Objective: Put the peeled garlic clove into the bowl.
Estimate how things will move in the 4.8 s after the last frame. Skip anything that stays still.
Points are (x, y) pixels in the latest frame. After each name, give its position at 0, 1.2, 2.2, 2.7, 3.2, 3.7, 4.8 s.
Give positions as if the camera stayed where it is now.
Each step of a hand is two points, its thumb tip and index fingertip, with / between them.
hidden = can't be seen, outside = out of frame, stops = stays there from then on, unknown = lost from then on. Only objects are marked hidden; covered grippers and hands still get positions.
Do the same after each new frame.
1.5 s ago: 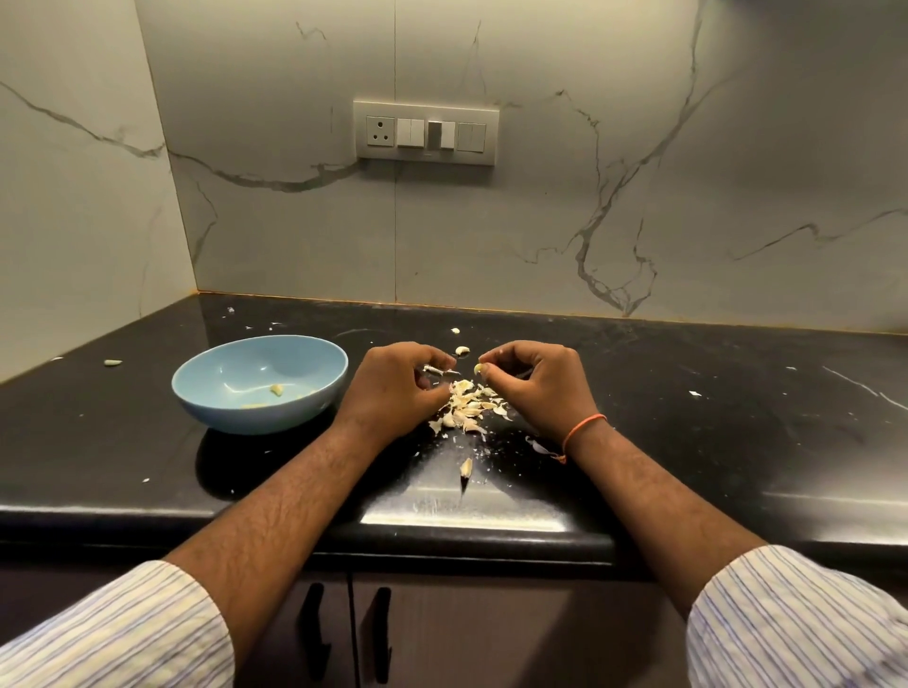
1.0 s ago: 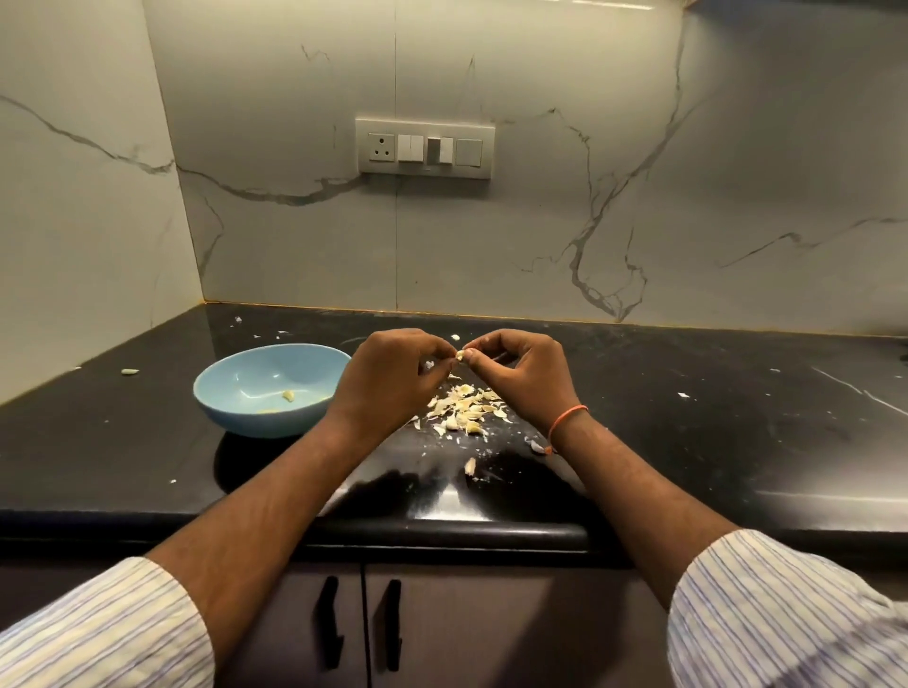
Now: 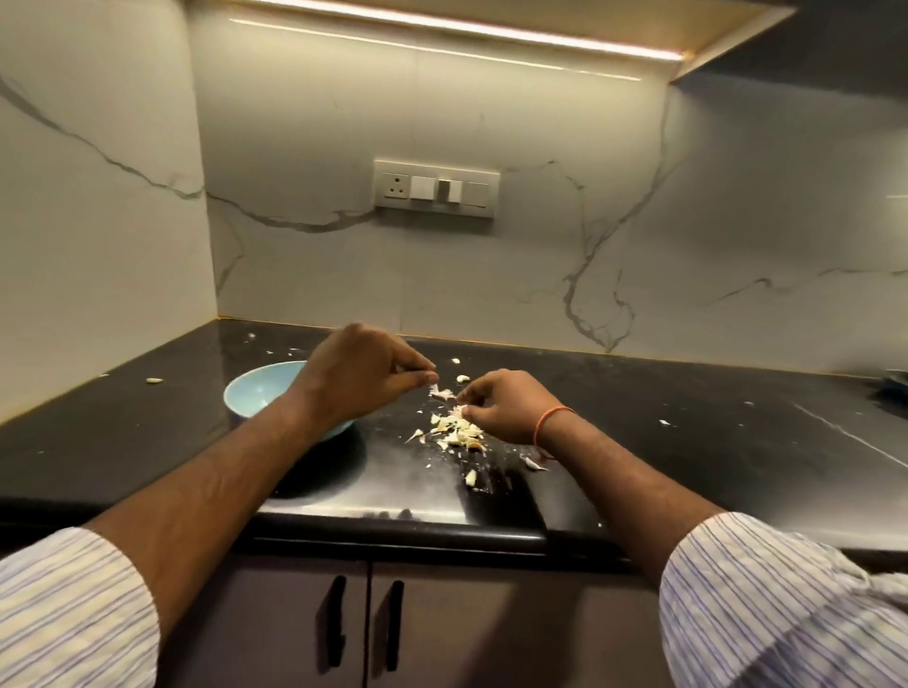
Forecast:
pale yellow garlic clove: hidden hidden (469, 412) (471, 414) (468, 405) (524, 406) (467, 400)
left hand: (438, 379)/(434, 369) (448, 412)/(456, 411) (469, 416)/(468, 416) (464, 417)/(465, 408) (467, 413)/(470, 395) (461, 413)/(465, 403) (468, 404)/(469, 394)
right hand: (464, 411)/(460, 406) (471, 414)/(465, 409) (473, 414)/(470, 411) (477, 398)/(473, 409) (472, 409)/(469, 406) (525, 403)/(524, 401) (468, 403)/(470, 407)

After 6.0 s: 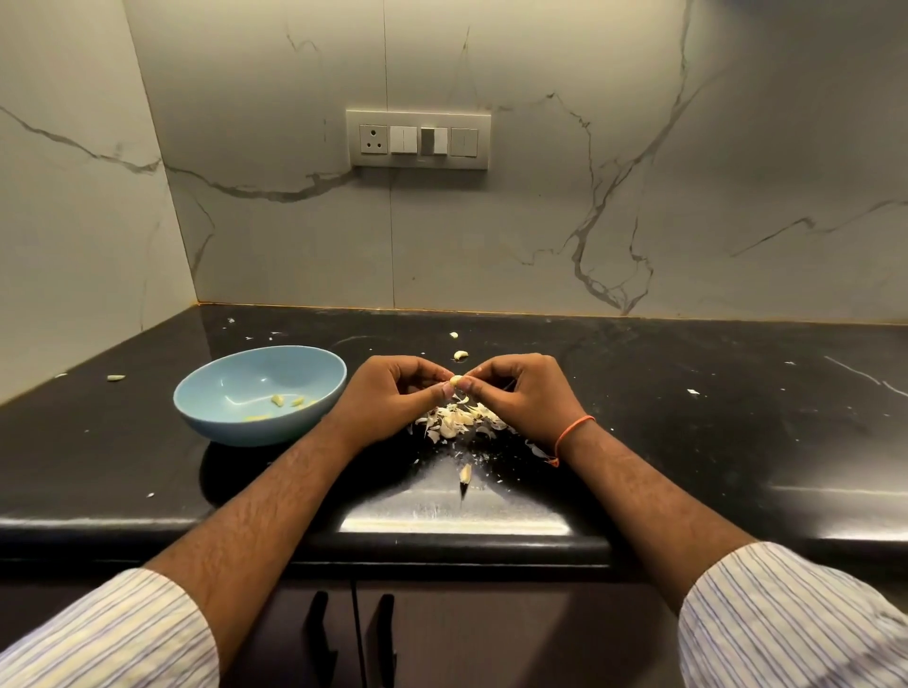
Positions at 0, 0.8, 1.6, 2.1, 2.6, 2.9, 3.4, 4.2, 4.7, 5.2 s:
left hand: (451, 390)/(451, 379) (448, 383)/(449, 378) (443, 375)/(445, 377) (457, 391)/(453, 370) (446, 379)/(450, 372) (442, 375)/(447, 368) (436, 376)/(444, 373) (445, 375)/(451, 365) (453, 386)/(450, 370) (451, 380)/(451, 362)

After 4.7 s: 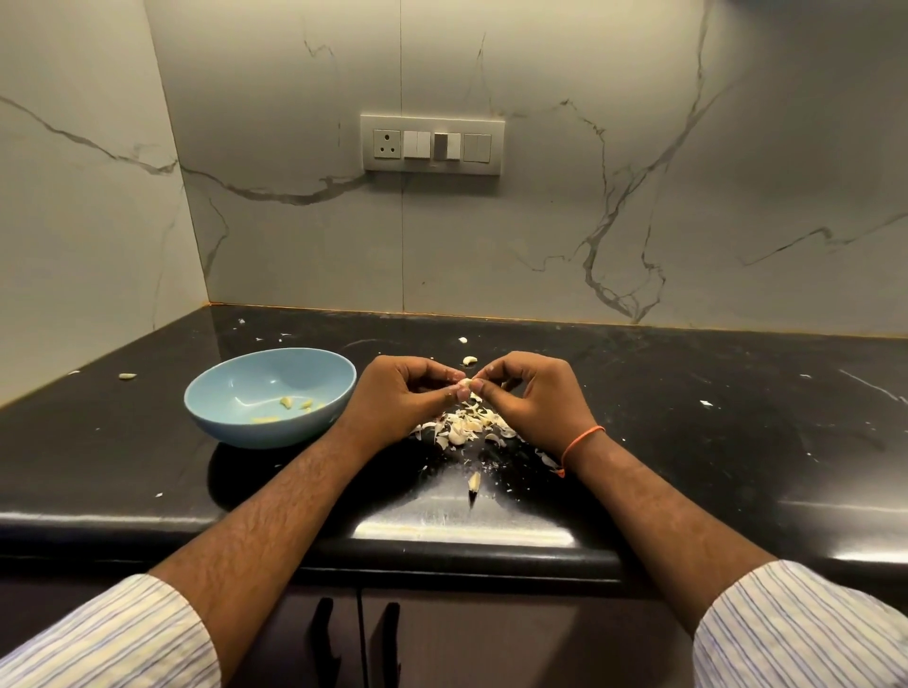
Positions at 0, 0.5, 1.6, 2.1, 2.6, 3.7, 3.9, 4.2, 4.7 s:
pale yellow garlic clove: (467, 383) (468, 378) (469, 370) (371, 335) hidden hidden hidden hidden hidden
left hand: (463, 392)/(461, 375) (461, 385)/(462, 368) (462, 377)/(461, 360) (361, 338)/(366, 297) (300, 350)/(306, 345) (458, 407)/(456, 416) (460, 425)/(467, 416) (463, 431)/(469, 422) (454, 424)/(457, 390)
right hand: (474, 386)/(477, 384) (477, 384)/(481, 384) (474, 377)/(478, 373) (378, 336)/(384, 340) (339, 370)/(337, 360) (469, 428)/(473, 419) (479, 412)/(477, 401) (486, 389)/(484, 394) (473, 416)/(469, 396)

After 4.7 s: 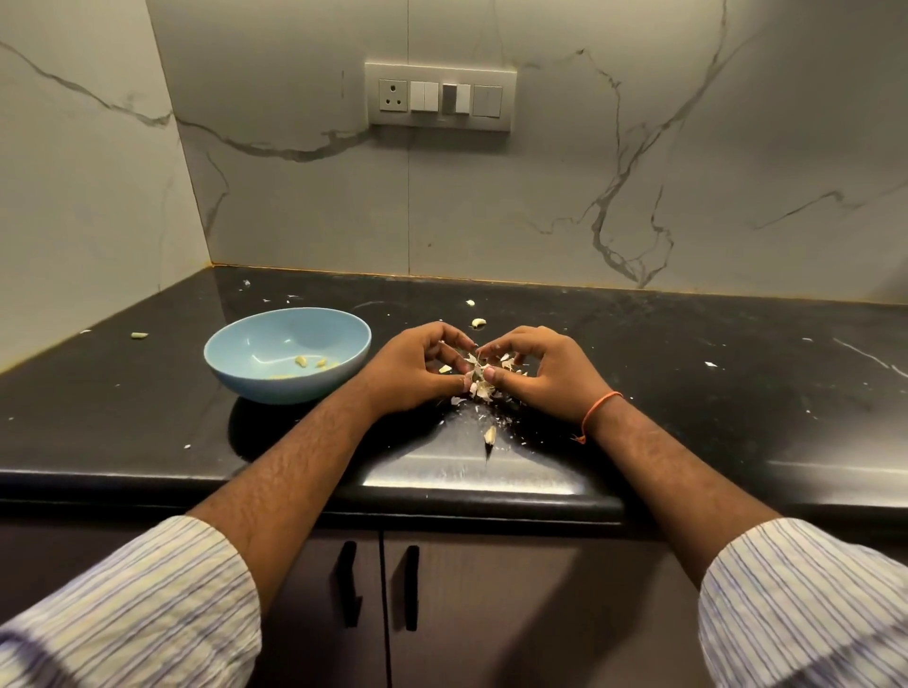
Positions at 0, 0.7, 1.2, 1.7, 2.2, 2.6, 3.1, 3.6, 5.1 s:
garlic clove with papery skin: hidden (476, 354) (478, 356) (540, 381) (507, 348) (475, 343) stops
left hand: (467, 383)/(470, 350) (480, 362)/(472, 359) (477, 364)/(476, 353) (471, 361)/(475, 334) (482, 369)/(486, 330) (470, 348)/(473, 331) (472, 354)/(478, 342) (459, 353)/(474, 347) (463, 351)/(476, 359)
right hand: (487, 375)/(483, 355) (488, 358)/(493, 354) (482, 363)/(482, 355) (536, 366)/(543, 370) (510, 347)/(516, 358) (475, 344)/(478, 357) (477, 354)/(479, 359) (484, 353)/(481, 353) (479, 352)/(480, 345)

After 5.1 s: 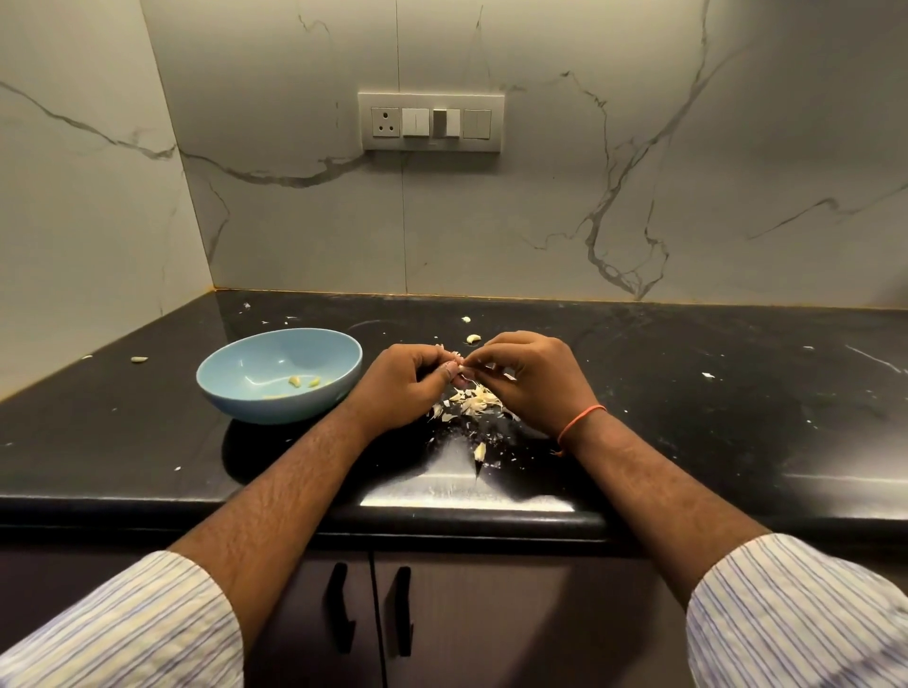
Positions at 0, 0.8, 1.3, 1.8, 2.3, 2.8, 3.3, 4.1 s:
left hand: (453, 368)/(466, 375) (453, 364)/(455, 365) (449, 363)/(454, 369) (451, 368)/(454, 374) (461, 367)/(460, 357) (469, 373)/(460, 366) (459, 373)/(456, 376) (464, 375)/(467, 353)
right hand: (469, 369)/(470, 361) (469, 369)/(472, 355) (466, 377)/(466, 358) (469, 361)/(466, 351) (473, 363)/(476, 361) (471, 364)/(474, 348) (473, 373)/(469, 356) (471, 365)/(475, 344)

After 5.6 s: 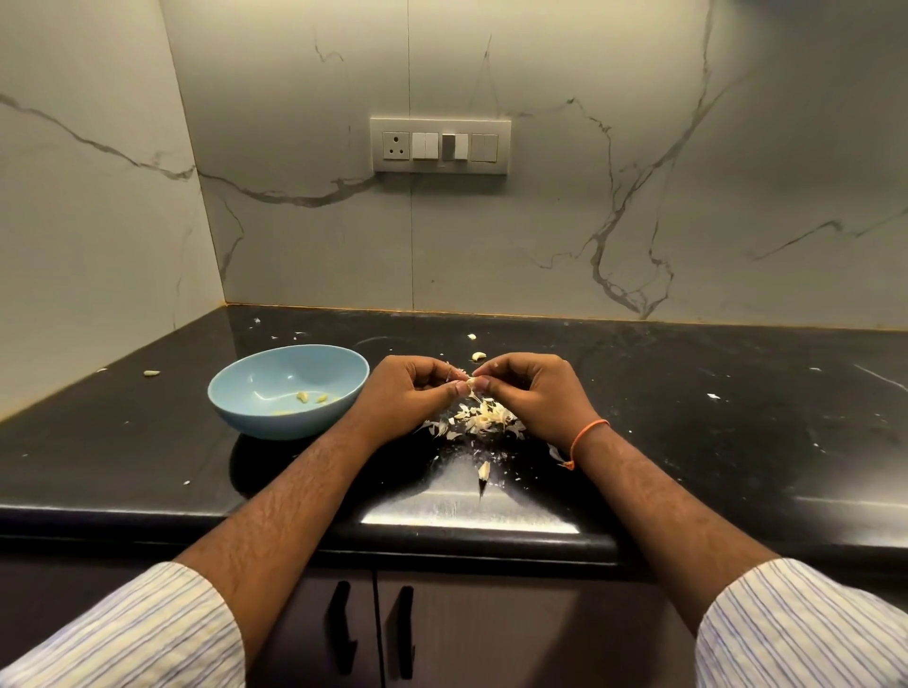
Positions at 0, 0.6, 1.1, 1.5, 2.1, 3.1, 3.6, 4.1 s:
left hand: (463, 387)/(463, 379) (467, 390)/(470, 377) (464, 384)/(469, 377) (463, 385)/(464, 375) (462, 372)/(463, 360) (462, 381)/(460, 378) (464, 378)/(464, 366) (475, 380)/(464, 368)

